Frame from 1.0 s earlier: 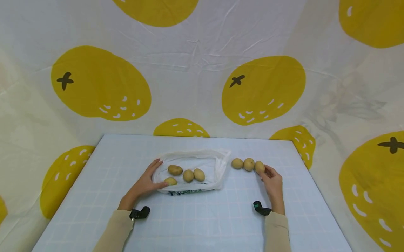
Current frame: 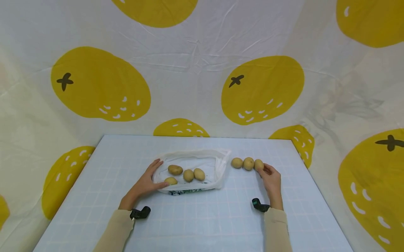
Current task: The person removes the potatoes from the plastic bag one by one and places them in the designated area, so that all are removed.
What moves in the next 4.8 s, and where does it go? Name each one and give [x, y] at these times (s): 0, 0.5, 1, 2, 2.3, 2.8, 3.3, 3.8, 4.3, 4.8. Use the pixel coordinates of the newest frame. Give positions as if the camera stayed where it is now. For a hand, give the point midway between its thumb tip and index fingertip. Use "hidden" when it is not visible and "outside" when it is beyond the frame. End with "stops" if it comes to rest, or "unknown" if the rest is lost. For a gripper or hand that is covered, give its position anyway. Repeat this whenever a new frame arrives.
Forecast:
right hand: [262, 167] [263, 167] [265, 162] [263, 165] [261, 166] [262, 164] [255, 153] [217, 150] [184, 161] [175, 167]

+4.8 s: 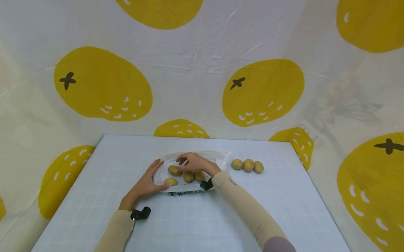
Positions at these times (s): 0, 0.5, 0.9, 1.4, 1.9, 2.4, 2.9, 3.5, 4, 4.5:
elongated brownish potato: [175, 171] [175, 170] [175, 170] [176, 169] [179, 164] [186, 157] [193, 156] [201, 155] [208, 155] [216, 156]
right hand: [175, 168] [175, 171] [174, 172] [175, 171] [179, 165] [185, 159] [193, 158] [202, 157] [209, 157] [217, 158]

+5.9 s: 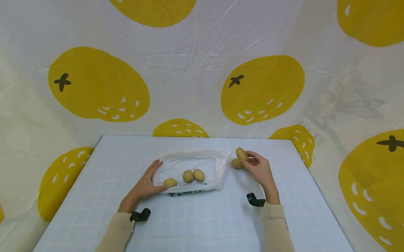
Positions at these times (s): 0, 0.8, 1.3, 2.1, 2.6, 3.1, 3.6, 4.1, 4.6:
elongated brownish potato: [242, 155] [254, 157] [264, 159] [269, 162] [270, 165] stops
right hand: [243, 157] [256, 159] [266, 161] [272, 164] [272, 166] stops

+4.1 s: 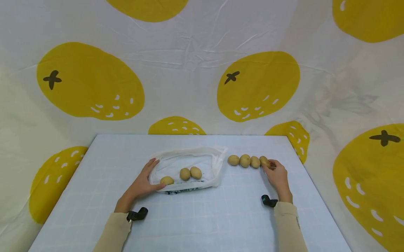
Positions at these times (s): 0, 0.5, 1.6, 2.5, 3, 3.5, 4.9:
right hand: [267, 164] [267, 163] [256, 151] [193, 159] [171, 165] [164, 175] [163, 185]

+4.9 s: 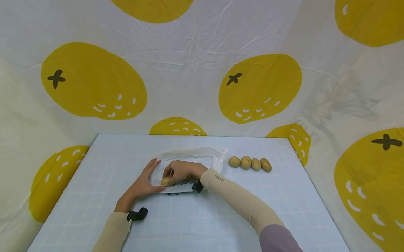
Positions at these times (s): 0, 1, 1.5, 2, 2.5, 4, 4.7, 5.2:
pale yellow potato: [167, 181] [170, 167] [177, 160] [184, 160] [200, 164] [235, 171] stops
right hand: [163, 185] [166, 168] [174, 162] [183, 161] [200, 164] [235, 171] stops

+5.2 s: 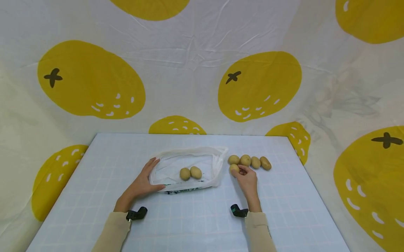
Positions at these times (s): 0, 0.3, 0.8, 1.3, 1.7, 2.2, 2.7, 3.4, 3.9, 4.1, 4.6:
right hand: [235, 170] [235, 170] [235, 170] [237, 168] [230, 162] [207, 157] [187, 157] [181, 170] [182, 175] [182, 175] [182, 170]

